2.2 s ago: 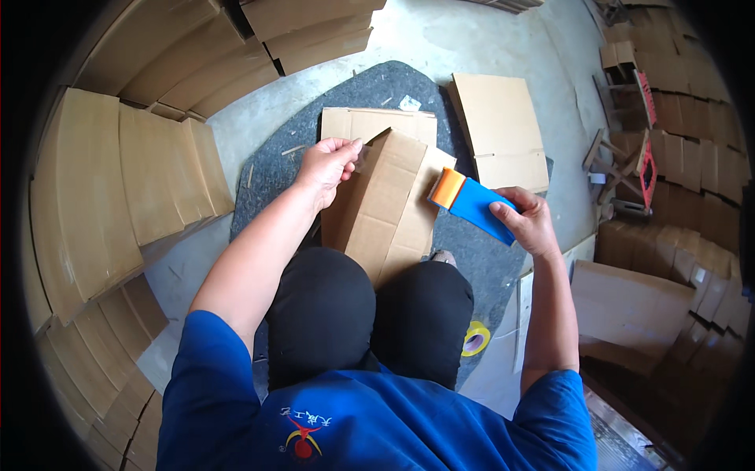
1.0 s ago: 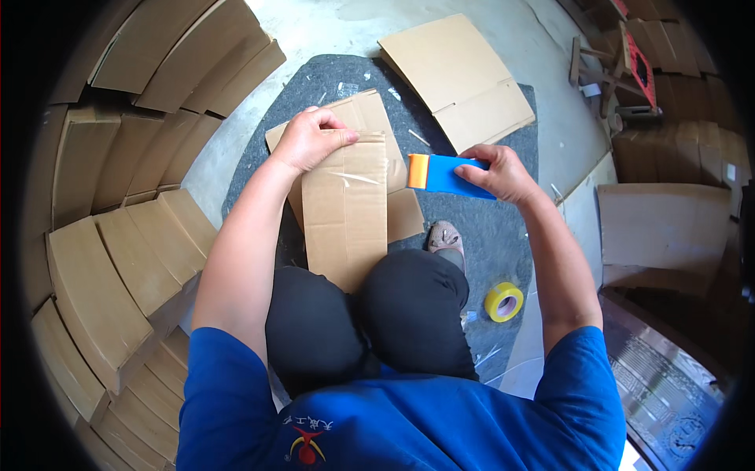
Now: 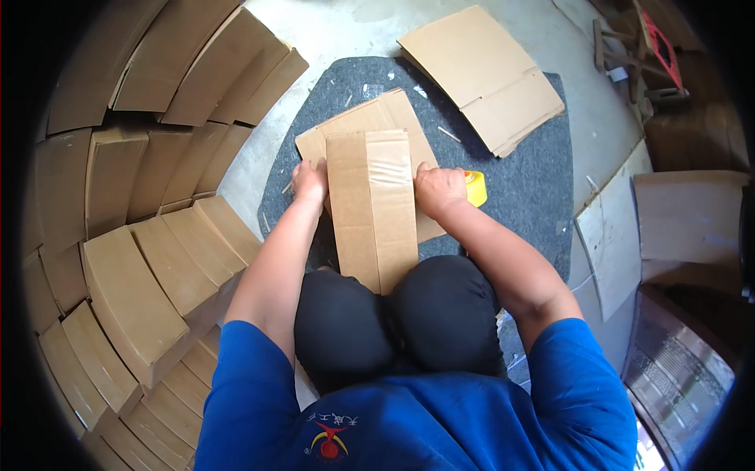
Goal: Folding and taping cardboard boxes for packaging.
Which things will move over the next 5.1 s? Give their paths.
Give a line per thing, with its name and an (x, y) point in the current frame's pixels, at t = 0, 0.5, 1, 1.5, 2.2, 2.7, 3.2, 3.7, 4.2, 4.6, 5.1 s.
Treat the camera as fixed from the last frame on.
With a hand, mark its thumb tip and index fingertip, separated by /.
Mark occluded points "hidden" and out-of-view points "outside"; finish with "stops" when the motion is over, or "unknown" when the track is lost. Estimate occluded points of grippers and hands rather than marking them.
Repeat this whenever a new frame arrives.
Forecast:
brown cardboard box: (373, 207) (391, 206) (391, 192) (389, 202) (377, 256) (377, 256) (390, 219) (389, 244) (394, 235) (396, 231) (396, 223)
blue and orange tape dispenser: (458, 187) (500, 199) (536, 236) (582, 227) (491, 283) (478, 264) (469, 253) (465, 254) (484, 271) (493, 264) (456, 270)
left hand: (313, 159)/(309, 159) (417, 230)/(397, 168) (433, 204)/(428, 154) (446, 206)/(451, 193) (414, 274)/(438, 270) (341, 228)/(340, 225) (357, 216)/(365, 216) (407, 276)/(406, 238) (428, 272)/(399, 224) (425, 275)/(397, 220) (394, 278)/(396, 223)
right hand: (427, 185)/(429, 171) (508, 206)/(521, 192) (549, 244)/(559, 233) (601, 254)/(610, 233) (508, 318)/(509, 287) (481, 280)/(490, 262) (475, 263)/(479, 249) (473, 265)/(477, 247) (492, 285)/(499, 264) (496, 272)/(506, 256) (423, 272)/(430, 244)

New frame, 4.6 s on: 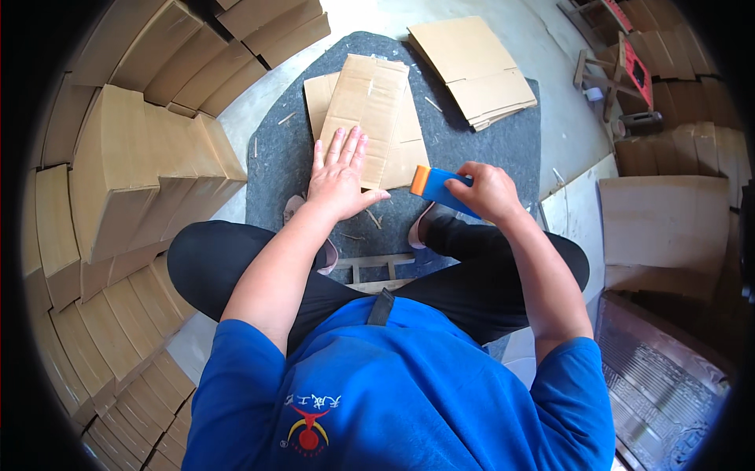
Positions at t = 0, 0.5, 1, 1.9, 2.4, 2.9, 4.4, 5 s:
brown cardboard box: (363, 122) (364, 121) (363, 117) (377, 145) (377, 145) (377, 145) (384, 152) (392, 151)
blue and orange tape dispenser: (448, 191) (411, 206) (359, 227) (488, 141) (414, 198) (408, 165) (393, 138) (393, 138)
left hand: (382, 192)/(363, 134) (351, 196)/(362, 138) (378, 86)/(380, 58) (292, 131)/(296, 135) (345, 161)/(373, 174) (305, 141)/(307, 143) (299, 134)/(301, 138) (330, 139)/(333, 139)
right hand: (451, 184)/(461, 178) (380, 199)/(388, 173) (343, 236)/(351, 217) (488, 141)/(498, 129) (426, 206)/(425, 179) (411, 165)/(418, 146) (344, 182)/(322, 169) (343, 182)/(329, 172)

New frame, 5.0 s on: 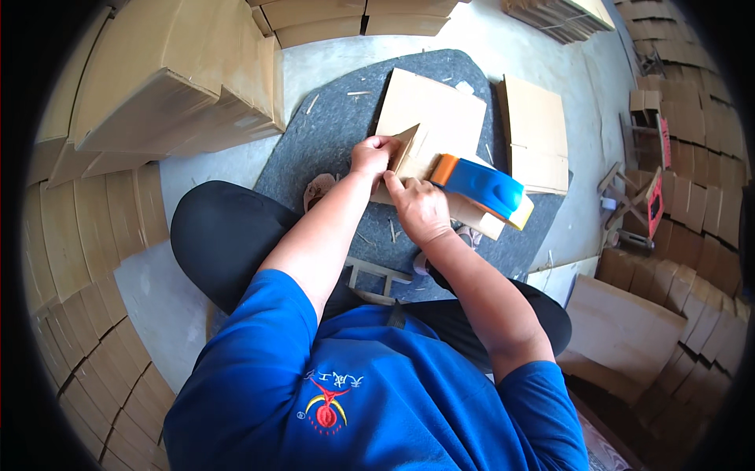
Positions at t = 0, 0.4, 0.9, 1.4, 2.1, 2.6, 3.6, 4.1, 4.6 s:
blue and orange tape dispenser: (481, 188) (481, 188) (481, 188) (481, 192) (524, 239) (520, 239) (523, 247) (503, 248) (509, 250)
left hand: (396, 140)/(398, 142) (375, 153)/(356, 145) (410, 147)/(390, 142) (415, 137)/(389, 136) (409, 132)/(399, 136) (469, 208)/(485, 169) unknown
right hand: (401, 194)/(393, 178) (406, 201)/(390, 174) (420, 224)/(413, 196) (488, 195)/(501, 201) (535, 247)/(536, 247) (529, 243)/(529, 242) (531, 252)/(534, 253) (476, 252)/(497, 213) (482, 244)/(500, 212)

